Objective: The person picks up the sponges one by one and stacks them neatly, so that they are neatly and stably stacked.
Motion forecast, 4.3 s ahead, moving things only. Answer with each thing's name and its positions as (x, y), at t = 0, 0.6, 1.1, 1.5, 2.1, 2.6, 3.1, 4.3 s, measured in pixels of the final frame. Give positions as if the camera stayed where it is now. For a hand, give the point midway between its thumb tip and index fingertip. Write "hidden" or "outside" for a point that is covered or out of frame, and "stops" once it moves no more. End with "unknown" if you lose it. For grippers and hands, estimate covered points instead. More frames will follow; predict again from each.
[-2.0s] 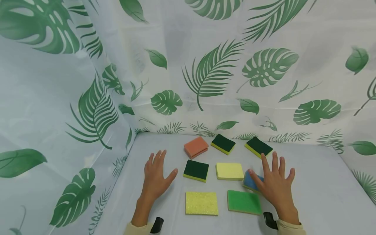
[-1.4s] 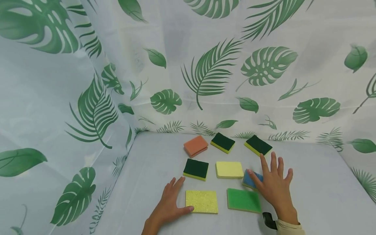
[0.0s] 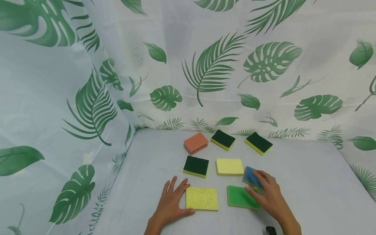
bright green sponge: (243, 197) (243, 197) (243, 197) (243, 197) (243, 196) (240, 194) (236, 193) (215, 193)
right hand: (254, 179) (255, 190) (257, 198) (257, 198) (256, 197) (253, 195) (249, 193) (228, 192)

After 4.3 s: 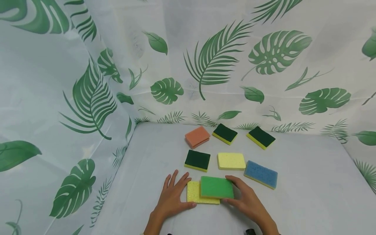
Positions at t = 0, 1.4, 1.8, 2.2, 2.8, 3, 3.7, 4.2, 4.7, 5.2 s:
bright green sponge: (217, 187) (207, 192) stops
right hand: (229, 186) (219, 191) (219, 191) (218, 191) (218, 190) (218, 189) (231, 181) (253, 176) (271, 174) (276, 174)

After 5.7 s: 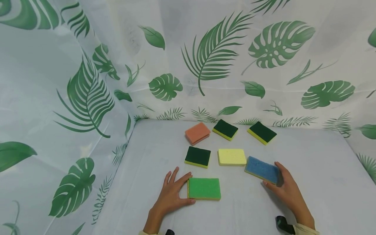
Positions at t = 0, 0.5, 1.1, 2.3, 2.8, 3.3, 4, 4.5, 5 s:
blue sponge: (262, 170) (262, 170) (262, 171) (259, 174) (256, 175) (247, 174) (234, 175) (222, 179) (211, 183)
right hand: (274, 170) (274, 171) (275, 172) (272, 177) (269, 178) (259, 176) (246, 177) (233, 180) (223, 183)

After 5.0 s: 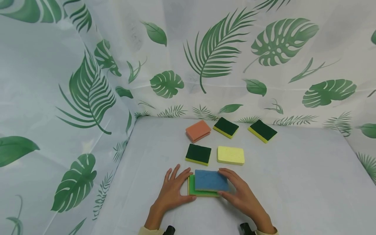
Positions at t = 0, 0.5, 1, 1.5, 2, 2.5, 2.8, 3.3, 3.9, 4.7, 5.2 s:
blue sponge: (211, 181) (206, 183) stops
right hand: (223, 181) (218, 183) (216, 184) (217, 185) (218, 182) (227, 173) (232, 169) (243, 159) (245, 155) stops

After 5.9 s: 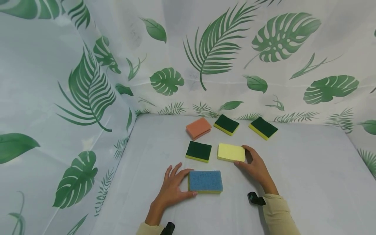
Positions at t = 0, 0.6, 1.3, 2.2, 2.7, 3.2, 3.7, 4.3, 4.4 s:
pale yellow sponge: (231, 153) (232, 155) (234, 157) (235, 157) (228, 159) (218, 166) (209, 173) (205, 177) (205, 177)
right hand: (244, 153) (245, 156) (248, 157) (249, 157) (242, 160) (232, 166) (223, 172) (219, 177) (220, 177)

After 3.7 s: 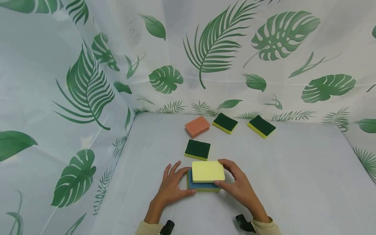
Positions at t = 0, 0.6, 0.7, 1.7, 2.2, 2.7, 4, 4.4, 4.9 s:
right hand: (222, 171) (218, 175) (219, 175) (219, 176) (220, 172) (230, 161) (228, 147) (224, 147) (217, 148)

